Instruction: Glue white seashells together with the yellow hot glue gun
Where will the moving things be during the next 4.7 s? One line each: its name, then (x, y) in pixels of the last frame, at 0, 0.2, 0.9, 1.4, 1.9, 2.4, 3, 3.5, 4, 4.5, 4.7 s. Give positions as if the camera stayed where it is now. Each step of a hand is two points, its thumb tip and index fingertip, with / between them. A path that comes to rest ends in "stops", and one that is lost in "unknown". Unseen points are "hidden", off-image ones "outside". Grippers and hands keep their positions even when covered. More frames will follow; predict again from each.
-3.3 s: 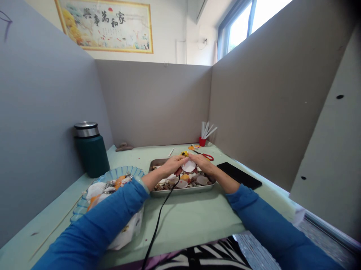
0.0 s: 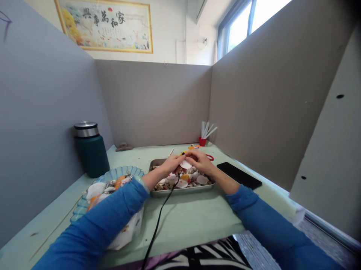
white seashell piece: (186, 164) (186, 164) (186, 164) (186, 164) (178, 155) stops
left hand: (187, 155)/(184, 168) (187, 155)/(185, 167) (187, 159)/(183, 168) (188, 158)/(186, 168) (178, 150)/(179, 160) (177, 155)/(179, 159) (177, 153)/(178, 162) (176, 152)/(178, 163) (177, 152)/(179, 162) stops
right hand: (186, 158)/(185, 158) (186, 158)/(185, 159) (188, 159)/(184, 158) (187, 158)/(183, 154) (178, 153)/(177, 151) stops

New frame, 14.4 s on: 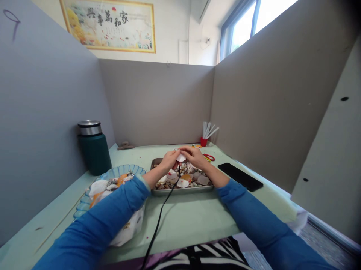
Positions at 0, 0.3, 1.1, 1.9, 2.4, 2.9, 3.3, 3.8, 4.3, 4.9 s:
right hand: (181, 152)/(178, 151) (182, 152)/(178, 152) (180, 154)/(178, 152) (182, 153)/(177, 152) (182, 152)/(176, 152) (182, 152)/(177, 153) (183, 153)/(177, 152) (183, 152)/(179, 154) (183, 151)/(184, 158) (182, 151)/(182, 158)

